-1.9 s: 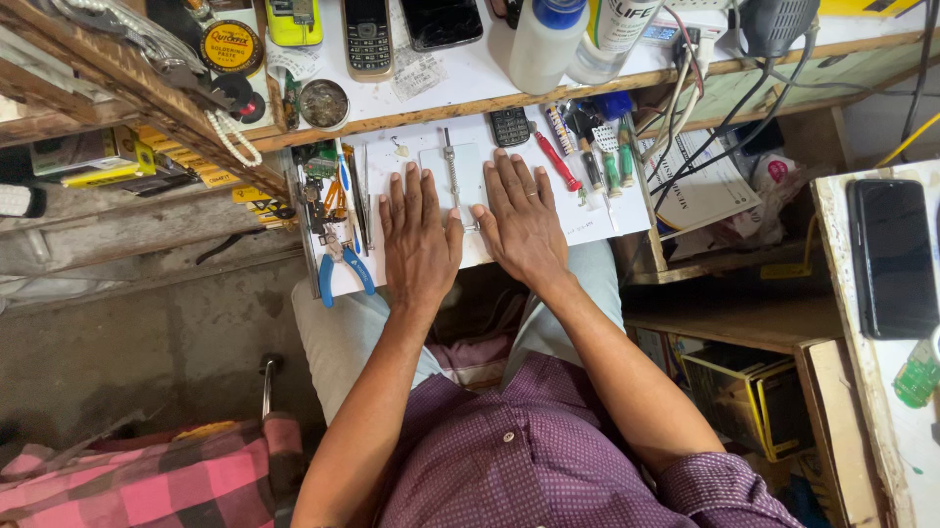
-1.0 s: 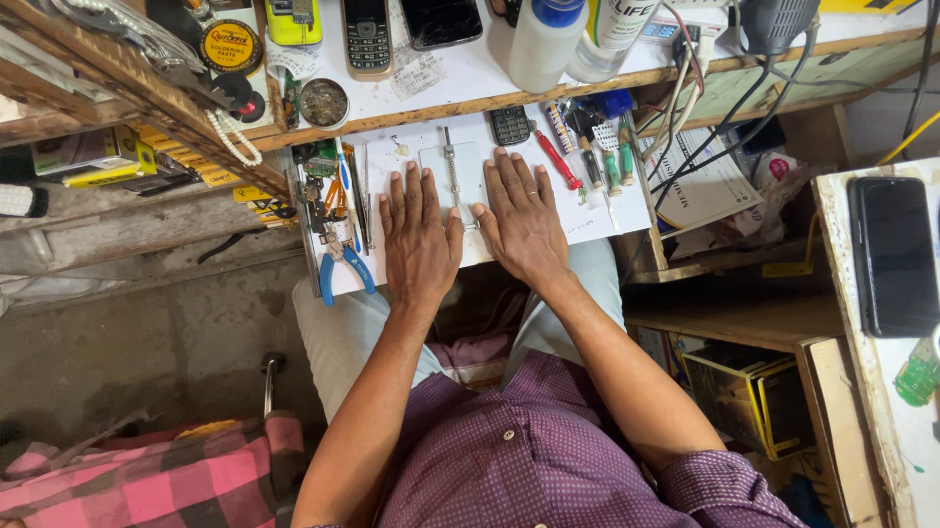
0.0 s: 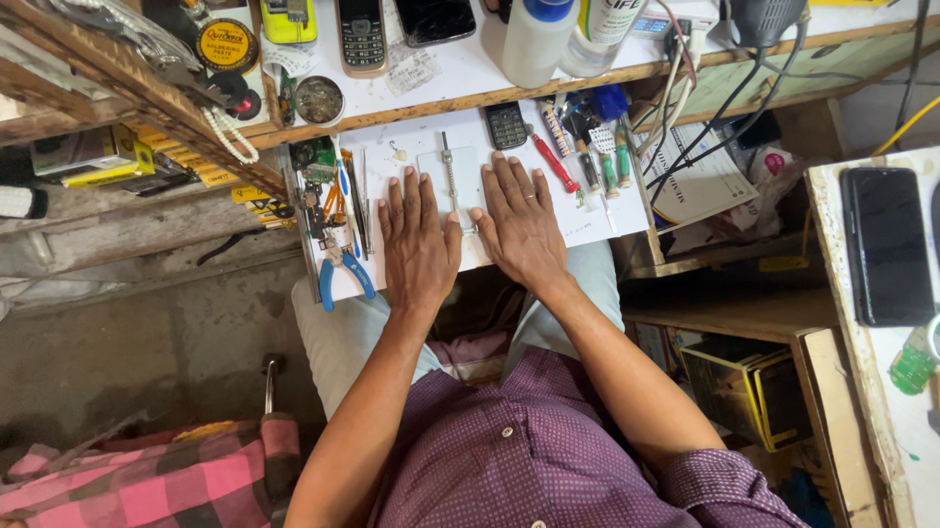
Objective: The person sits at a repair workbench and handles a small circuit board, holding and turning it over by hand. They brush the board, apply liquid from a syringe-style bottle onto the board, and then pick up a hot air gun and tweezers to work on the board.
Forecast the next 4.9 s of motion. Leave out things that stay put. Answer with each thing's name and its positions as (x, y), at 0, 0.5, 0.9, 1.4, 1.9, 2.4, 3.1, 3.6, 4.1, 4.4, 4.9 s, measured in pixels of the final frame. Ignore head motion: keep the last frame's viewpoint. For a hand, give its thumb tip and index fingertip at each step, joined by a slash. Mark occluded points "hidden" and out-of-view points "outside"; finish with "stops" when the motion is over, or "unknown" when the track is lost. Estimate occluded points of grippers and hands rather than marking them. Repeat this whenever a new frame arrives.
small blue-green circuit board: hidden (522, 203) (521, 204) (525, 203) (515, 209) (504, 215) (468, 234) (463, 235) (477, 238) stops
left hand: (452, 217)/(420, 177) (436, 217)/(421, 189) (420, 218)/(415, 210) (435, 226)/(428, 210) (481, 238)/(471, 196) (494, 247)/(472, 191) (438, 246)/(483, 209) (417, 234)/(481, 220) (433, 257)/(496, 221) (438, 258)/(499, 225) (433, 252)/(501, 226)
right hand: (476, 211)/(491, 167) (574, 180)/(578, 162) (537, 232)/(550, 191) (534, 232)/(550, 194) (533, 241)/(543, 192) (521, 244)/(530, 192) (481, 275)/(488, 212) (495, 277)/(478, 249) (474, 280)/(459, 242) (484, 276)/(470, 236) (484, 286)/(467, 256)

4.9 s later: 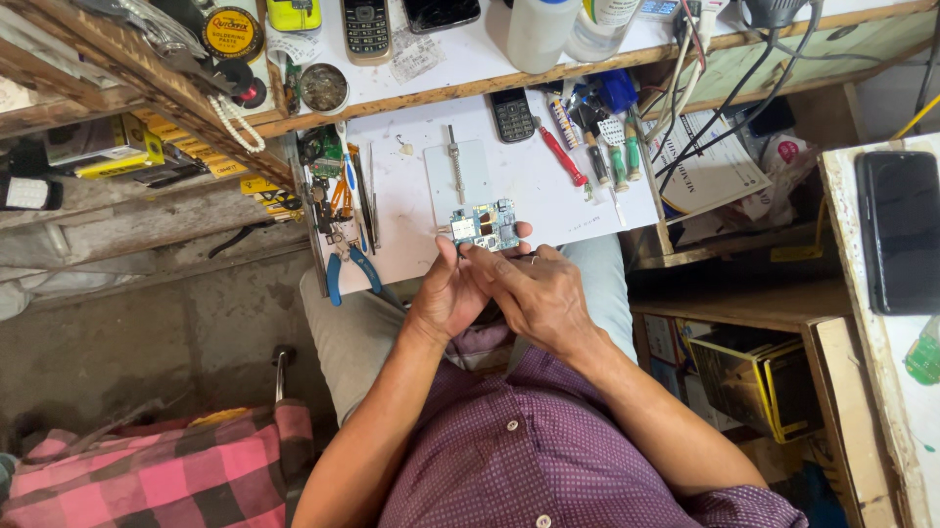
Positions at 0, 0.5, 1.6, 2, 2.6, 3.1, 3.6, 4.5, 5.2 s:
small blue-green circuit board: (483, 227) (473, 219) (484, 240) (485, 235) (488, 228) (489, 234) (488, 226) (444, 232) (406, 229)
left hand: (438, 241)/(508, 216) (438, 241)/(487, 195) (480, 284)/(471, 197) (482, 277)/(469, 196) (474, 261)/(468, 201) (468, 255)/(471, 212) (477, 259)/(464, 202) (415, 243)/(439, 206) (370, 236)/(401, 197)
right hand: (490, 275)/(473, 245) (519, 239)/(529, 207) (511, 233)/(501, 206) (511, 229)/(500, 202) (515, 226)/(508, 200) (520, 222)/(520, 213) (518, 229)/(509, 199) (561, 180)/(556, 162) (631, 128)/(632, 119)

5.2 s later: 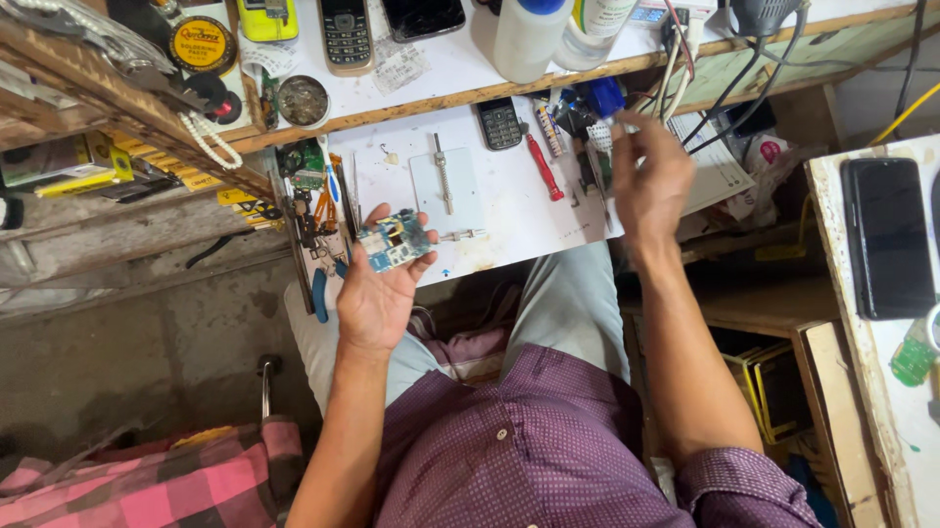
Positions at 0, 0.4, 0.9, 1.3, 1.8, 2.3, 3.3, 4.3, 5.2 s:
small blue-green circuit board: (394, 241) (384, 246) (474, 273) (448, 280) (412, 282) (404, 278) (398, 246) (399, 244) (451, 268)
white and blue toothbrush: (333, 186) (333, 186) (333, 186) (333, 186) (360, 181) (486, 196) (653, 46) (662, 50) (517, 253)
left hand: (356, 249)/(387, 208) (347, 255)/(381, 216) (459, 282)/(477, 246) (427, 286)/(454, 250) (386, 294)/(415, 250) (373, 286)/(408, 244) (361, 252)/(401, 214) (358, 245)/(399, 210) (416, 261)/(456, 233)
right hand: (618, 133)/(619, 125) (614, 166)/(617, 159) (551, 187)/(553, 179) (362, 193)/(350, 175) (348, 144)/(349, 148) (464, 176)/(443, 149) (586, 11)/outside outside (465, 259)/(451, 240)

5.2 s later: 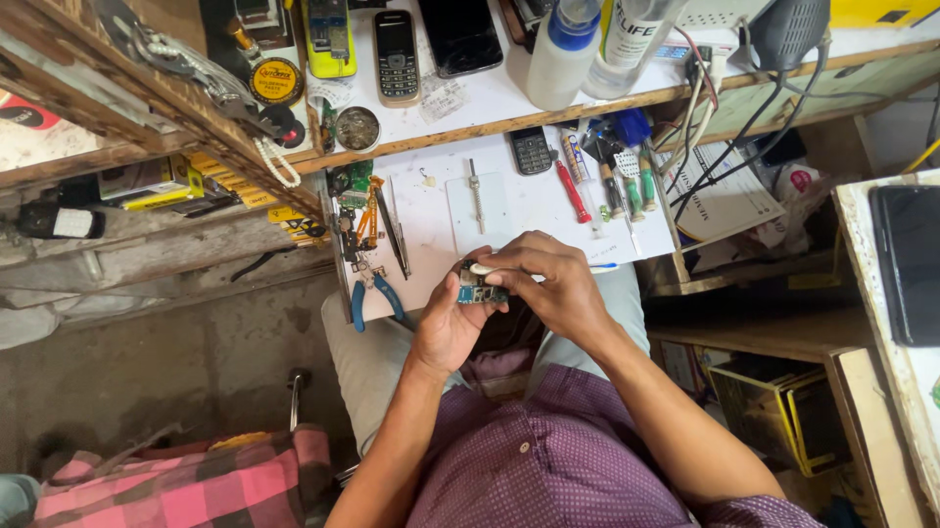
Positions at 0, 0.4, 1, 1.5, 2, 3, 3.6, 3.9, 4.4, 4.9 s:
white and blue toothbrush: (546, 268) (549, 271) (542, 270) (540, 295) (536, 283) (557, 270) (521, 302) (518, 304) (513, 317) (520, 308)
left hand: (448, 277)/(486, 252) (442, 276)/(481, 248) (446, 276)/(482, 248) (437, 283)/(460, 247) (447, 287)/(471, 255) (438, 289)/(461, 252) (451, 294)/(474, 244) stops
right hand: (495, 275)/(483, 257) (503, 283)/(483, 262) (504, 289)/(482, 268) (506, 305)/(497, 284) (510, 303)/(492, 288) (528, 277)/(518, 257) (498, 309)/(487, 282) (498, 315)/(485, 286) (488, 315)/(480, 287) (495, 311)/(488, 282)

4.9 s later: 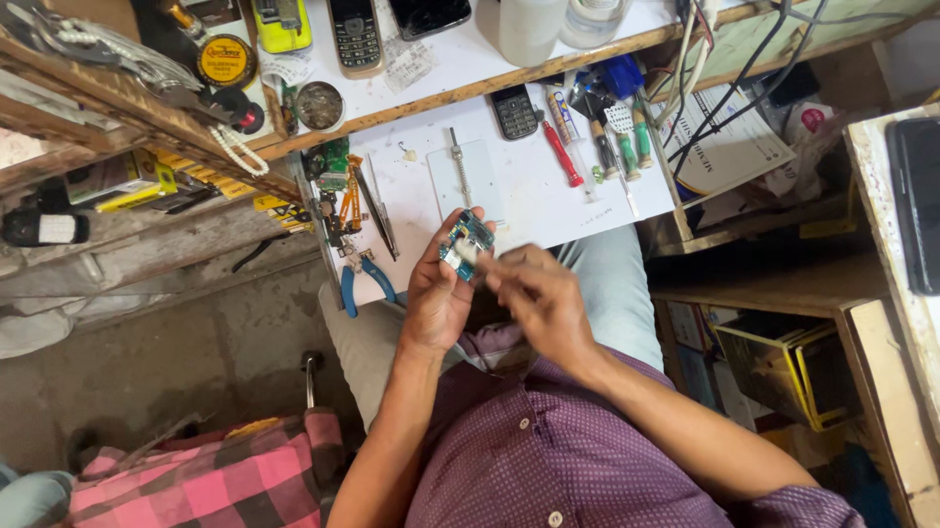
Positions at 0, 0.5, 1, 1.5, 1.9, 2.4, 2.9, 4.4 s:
small blue-green circuit board: (466, 245) (460, 243) (463, 245) (460, 246) (462, 247) (467, 253) (483, 260) (472, 236)
white and blue toothbrush: (514, 282) (506, 297) (513, 280) (531, 268) (534, 262) (530, 258) (531, 259) (523, 276)
left hand: (448, 268)/(462, 212) (441, 267)/(455, 212) (442, 269)/(458, 214) (481, 270)/(423, 205) (487, 270)/(422, 210) (424, 251)/(453, 207) (452, 260)/(481, 225) (454, 257)/(457, 221)
right hand: (490, 286)/(480, 257) (485, 291)/(473, 264) (487, 285)/(473, 260) (521, 248)/(512, 224) (520, 251)/(510, 227) (518, 260)/(511, 241) (516, 266)/(500, 250) (513, 271)/(506, 254)

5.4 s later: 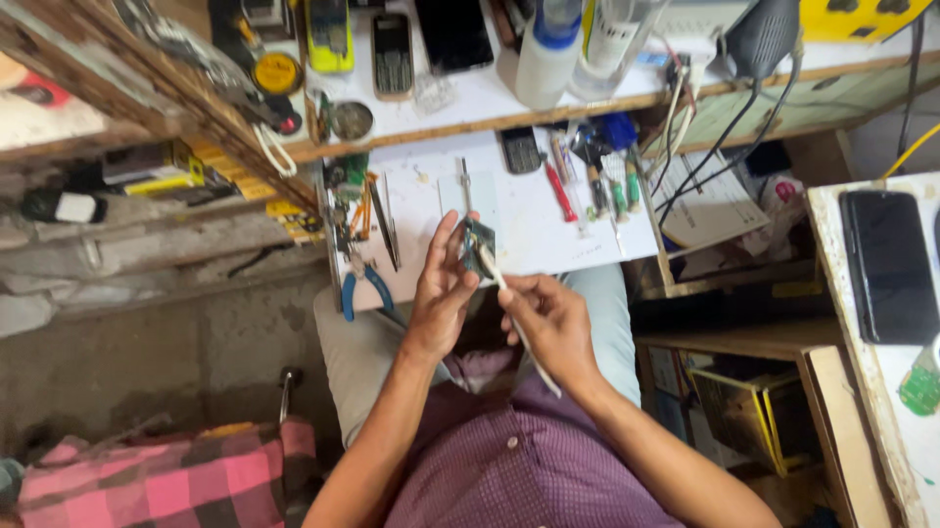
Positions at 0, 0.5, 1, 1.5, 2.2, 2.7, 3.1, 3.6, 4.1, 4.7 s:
small blue-green circuit board: (477, 248) (481, 247) (475, 244) (472, 247) (442, 257) (441, 287) (410, 286) (429, 264) (479, 219) (489, 222)
white and blue toothbrush: (519, 320) (521, 323) (518, 331) (514, 337) (562, 261) (518, 242) (411, 214) (403, 214) stops
left hand: (476, 277)/(455, 214) (482, 276)/(459, 213) (481, 277)/(454, 214) (471, 278)/(451, 214) (408, 269)/(429, 220) (398, 289)/(444, 253) (366, 287)/(411, 250) (397, 278)/(418, 231) (464, 248)/(445, 177) (483, 254)/(465, 186)
right hand: (504, 295)/(498, 286) (507, 295)/(501, 283) (503, 298)/(498, 290) (503, 307)/(496, 296) (546, 261)/(549, 239) (498, 243)/(491, 227) (398, 222)/(396, 204) (468, 204)/(466, 187) (494, 256)/(499, 198) (509, 212)/(502, 195)

